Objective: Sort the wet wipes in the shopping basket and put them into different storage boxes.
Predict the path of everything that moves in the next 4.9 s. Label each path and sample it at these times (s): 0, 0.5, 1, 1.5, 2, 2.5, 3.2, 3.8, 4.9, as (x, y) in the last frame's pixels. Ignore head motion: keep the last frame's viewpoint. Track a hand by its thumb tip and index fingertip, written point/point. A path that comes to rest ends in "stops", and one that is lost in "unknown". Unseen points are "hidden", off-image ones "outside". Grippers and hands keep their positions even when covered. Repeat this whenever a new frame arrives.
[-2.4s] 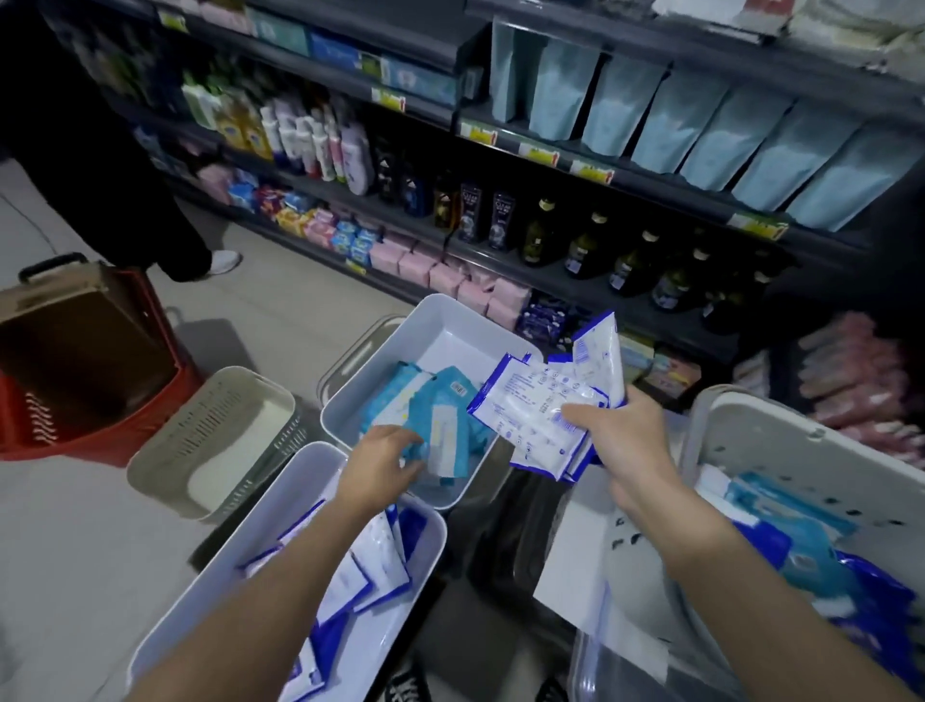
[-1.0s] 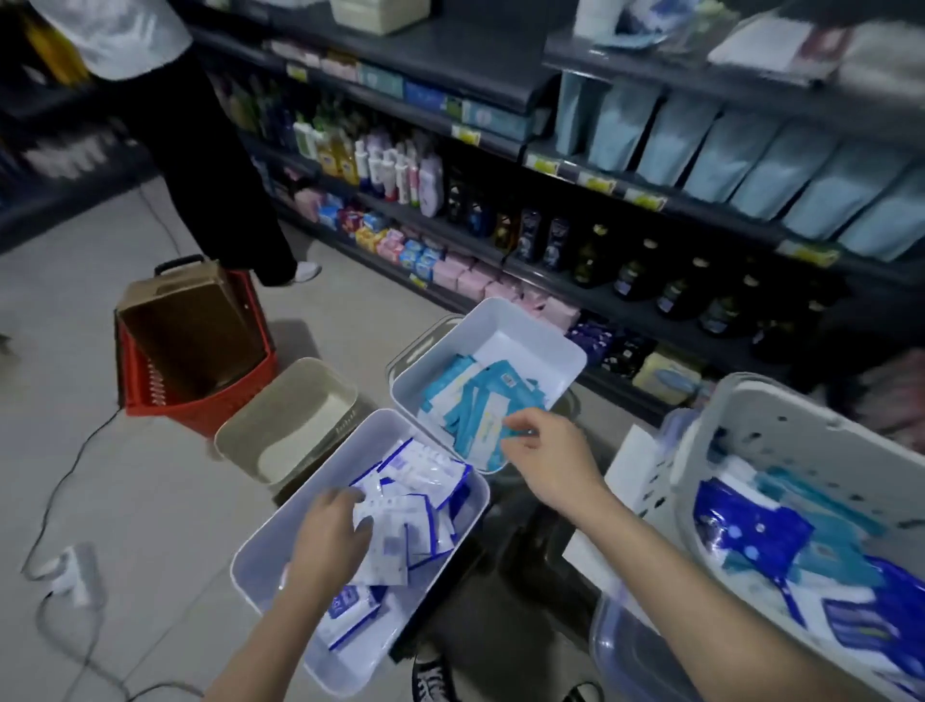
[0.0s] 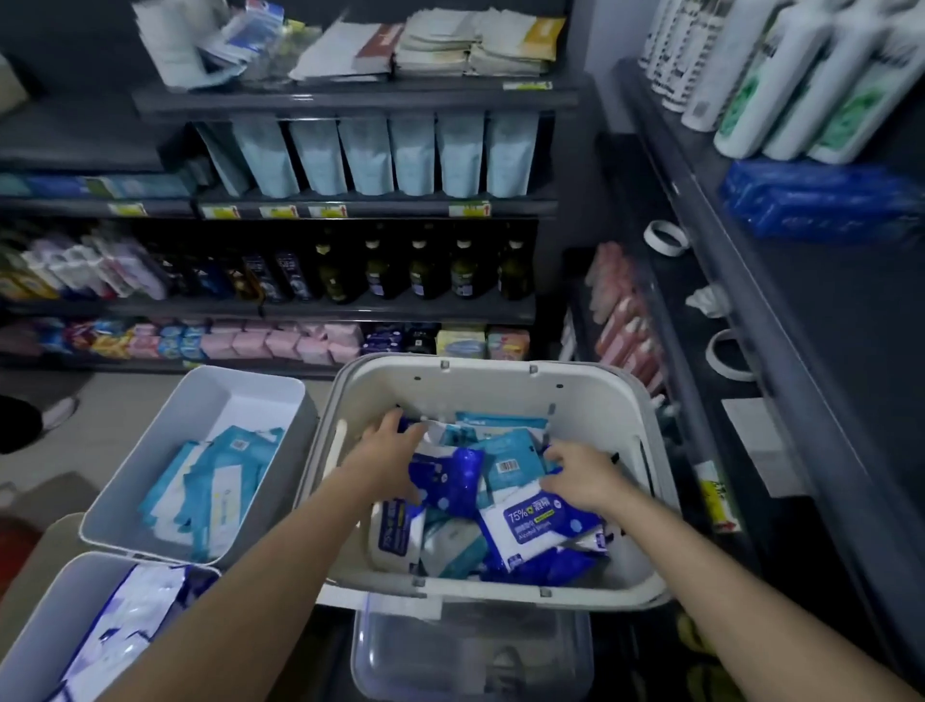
bunch of blue wet wipe packs: (442, 478) (438, 494) (431, 474) (411, 449) (416, 428) (400, 415) (361, 415) outside outside
bunch of blue alcohol wipe packs: (535, 524) (533, 534) (544, 459) (526, 540) (560, 466) (552, 372) (444, 391) (91, 492) outside
left hand: (419, 498)/(422, 418) (410, 523)/(422, 459) (404, 492)/(388, 466) (402, 444)/(372, 389) (408, 425)/(356, 369) (392, 407)/(354, 397) (394, 412)/(380, 403) (87, 509)/(56, 495) outside
right hand: (543, 481)/(539, 471) (532, 543)/(545, 504) (542, 450)/(553, 447) (511, 550)/(526, 535) (553, 458)/(566, 450) (563, 348)/(558, 343) (462, 393)/(466, 377) (137, 472)/(157, 446) outside/(108, 688)

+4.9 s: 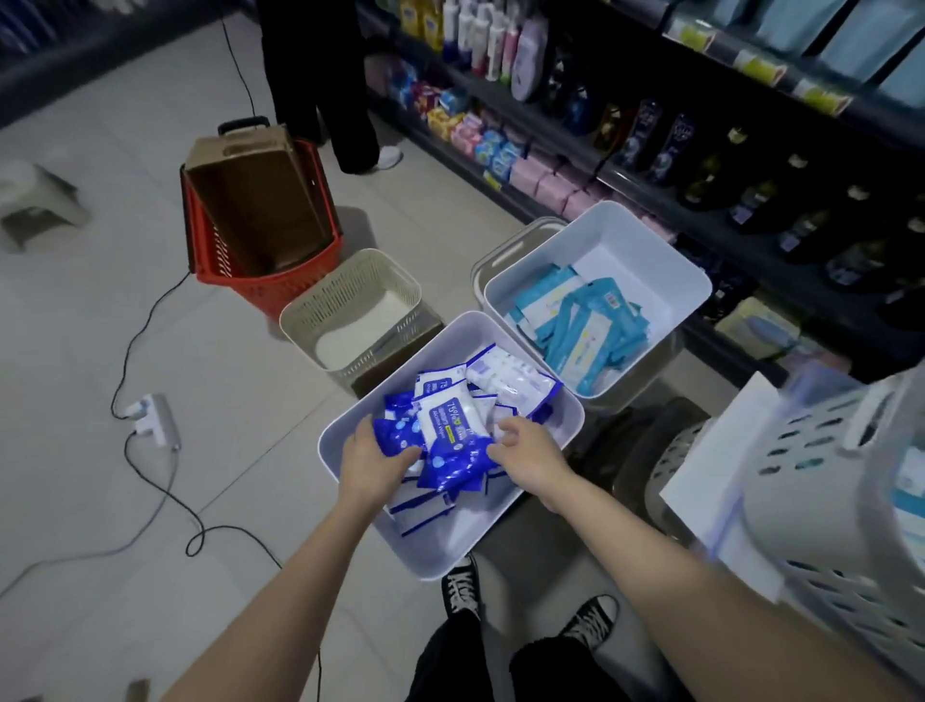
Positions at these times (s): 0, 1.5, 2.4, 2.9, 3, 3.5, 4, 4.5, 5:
bunch of blue alcohol wipe packs: (455, 431) (431, 396) (431, 396) (431, 396) (431, 396) (431, 396) (431, 396) (431, 396) hidden
bunch of teal wet wipe packs: hidden outside outside outside outside outside outside outside (631, 211)
bunch of teal wet wipe packs: hidden (914, 528) (874, 528) (824, 507) (832, 506) outside outside outside (702, 268)
left hand: (423, 447)/(396, 430) outside/(884, 426) outside outside outside outside outside outside (642, 225)/(626, 208)
right hand: (488, 449)/(491, 437) outside outside outside outside outside outside outside (759, 257)/(765, 236)

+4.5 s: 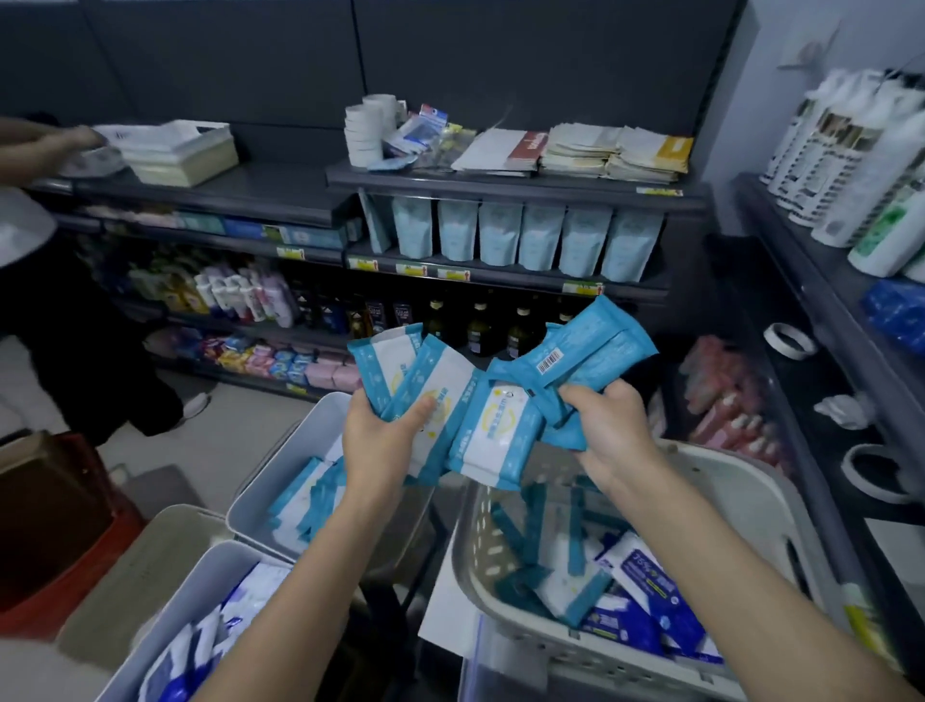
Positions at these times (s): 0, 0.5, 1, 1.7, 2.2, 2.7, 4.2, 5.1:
bunch of teal wet wipe packs: (416, 391) (279, 424) (309, 460) (302, 466) stops
bunch of teal wet wipe packs: (546, 388) (380, 423) (369, 484) (362, 466) (353, 488) stops
bunch of teal wet wipe packs: (556, 557) (556, 557) (556, 557) (556, 557) (556, 557) (565, 554) (583, 561) (491, 449)
blue alcohol wipe packs: hidden hidden hidden hidden (631, 568) (662, 579) (702, 566) (580, 607)
left hand: (432, 396)/(406, 381) (284, 430)/(268, 423) (294, 457)/(291, 444) (335, 446)/(335, 425) (502, 450)/(500, 447) (561, 522)/(534, 505) (591, 541)/(583, 534) (486, 433)/(469, 422)
right hand: (559, 389)/(556, 376) (376, 416)/(369, 403) (364, 452)/(358, 447) (371, 421)/(375, 414) (577, 462)/(569, 455) (661, 565)/(664, 561) (682, 546)/(696, 539) (550, 605)/(549, 565)

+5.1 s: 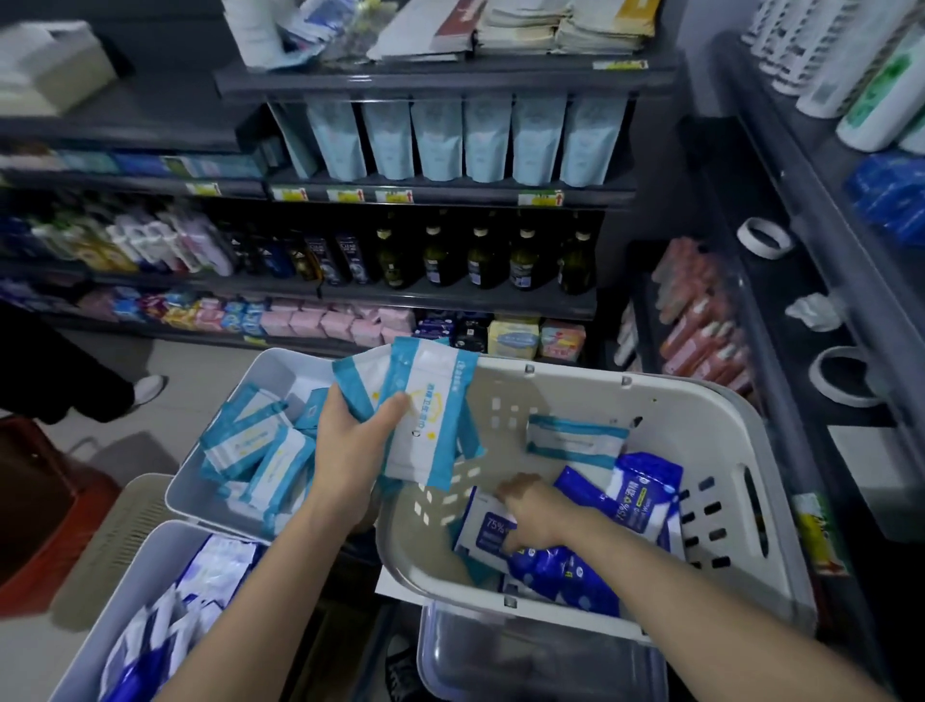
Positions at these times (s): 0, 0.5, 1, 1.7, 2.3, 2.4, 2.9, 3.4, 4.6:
bunch of teal wet wipe packs: (416, 408) (397, 405) (443, 389) (224, 397) (274, 419) (287, 422) (298, 425) stops
blue alcohol wipe packs: (532, 550) (561, 450) (524, 387) (305, 381) (304, 406) (308, 409) (317, 388) (602, 447) (618, 509)
bunch of blue wet wipe packs: (562, 562) (562, 562) (562, 562) (562, 562) (562, 562) (562, 562) (562, 562) (562, 562) (502, 474)
left hand: (404, 394)/(386, 382) (384, 392)/(362, 387) (435, 360)/(428, 358) (220, 391)/(174, 382) (263, 410)/(240, 395) (268, 428)/(246, 396) (290, 420)/(290, 399) (483, 440)/(482, 430) (513, 454)/(499, 440)
right hand: (503, 550)/(503, 508) (548, 440)/(552, 421) (519, 360)/(526, 348) (320, 377)/(331, 364) (322, 407)/(322, 398) (326, 411)/(325, 401) (338, 387)/(342, 370) (610, 443)/(607, 429) (615, 512)/(630, 494)

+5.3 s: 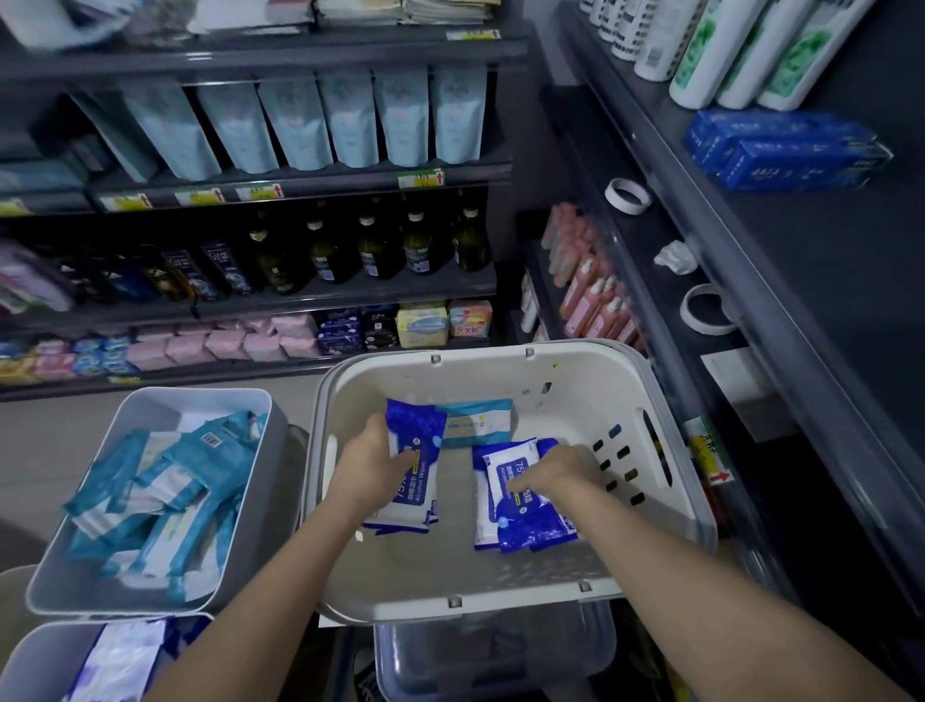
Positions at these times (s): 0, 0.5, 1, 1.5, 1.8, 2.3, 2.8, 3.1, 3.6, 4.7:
blue alcohol wipe packs: (523, 495) (539, 452) (479, 510) (512, 410) (431, 389) (92, 554) outside (116, 697) (91, 701) outside
bunch of blue wet wipe packs: (409, 466) (408, 463) (393, 459) (403, 442) (336, 411) (0, 604) outside outside outside outside
single teal wet wipe pack: (474, 423) (474, 423) (474, 423) (474, 423) (474, 423) (474, 423) (474, 423) (474, 423) (474, 423) (453, 459)
left hand: (413, 445)/(402, 428) (412, 443)/(393, 426) (391, 452)/(373, 443) (407, 436)/(387, 422) (343, 406)/(315, 383) outside outside outside outside (325, 462)/(307, 435)
right hand: (501, 488)/(538, 475) (518, 447)/(528, 429) (465, 506)/(471, 486) (509, 409)/(501, 392) (412, 385)/(415, 345) (3, 569)/(44, 519) outside outside/(109, 655) (74, 683)/(84, 658) (470, 457)/(466, 436)

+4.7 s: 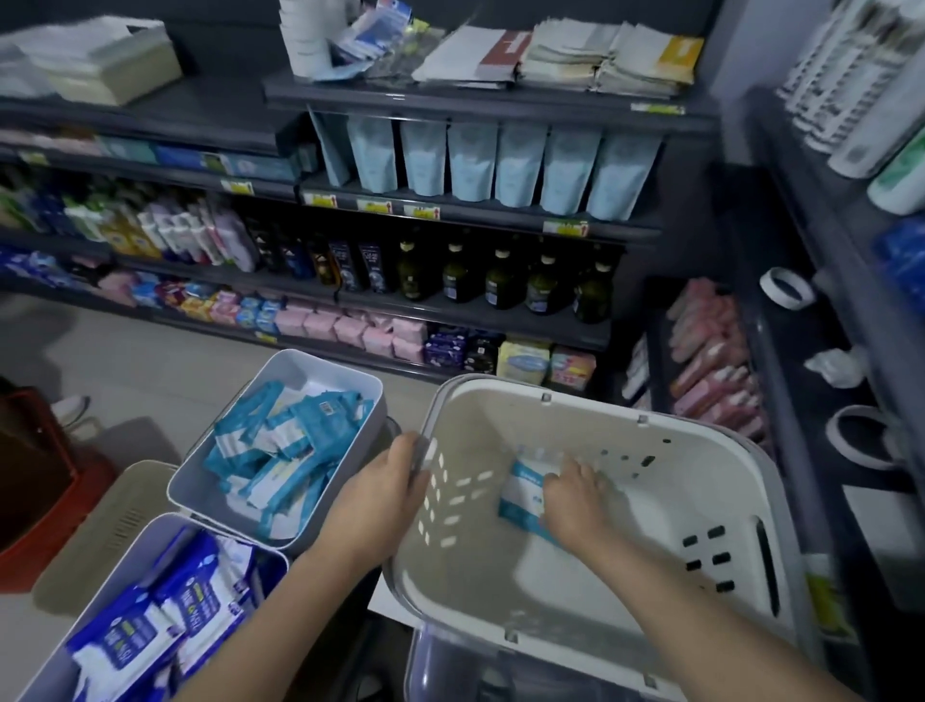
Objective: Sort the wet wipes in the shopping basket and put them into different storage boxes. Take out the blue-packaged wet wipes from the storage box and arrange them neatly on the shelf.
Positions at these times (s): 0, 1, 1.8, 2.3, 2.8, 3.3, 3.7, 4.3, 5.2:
blue alcohol wipe packs: (202, 586) (202, 586) (202, 586) (202, 586) (205, 596) (166, 645) (112, 695) outside hidden
bunch of blue wet wipe packs: (124, 640) (124, 640) (124, 640) (124, 640) (135, 636) (79, 677) outside outside hidden
single teal wet wipe pack: (529, 499) (436, 408) (310, 467) (310, 467) (310, 467) (310, 467) (310, 467) hidden hidden
white plastic storage box: (152, 620) (152, 620) (152, 620) (150, 675) (162, 671) outside outside outside hidden
left hand: (428, 459)/(418, 430) (314, 486)/(311, 472) outside outside outside outside outside outside unknown
right hand: (548, 503)/(549, 481) (416, 414)/(424, 405) (258, 519)/(260, 499) (264, 562)/(285, 551) (282, 581)/(284, 569) (262, 619)/(250, 623) (240, 664)/(237, 673) outside unknown

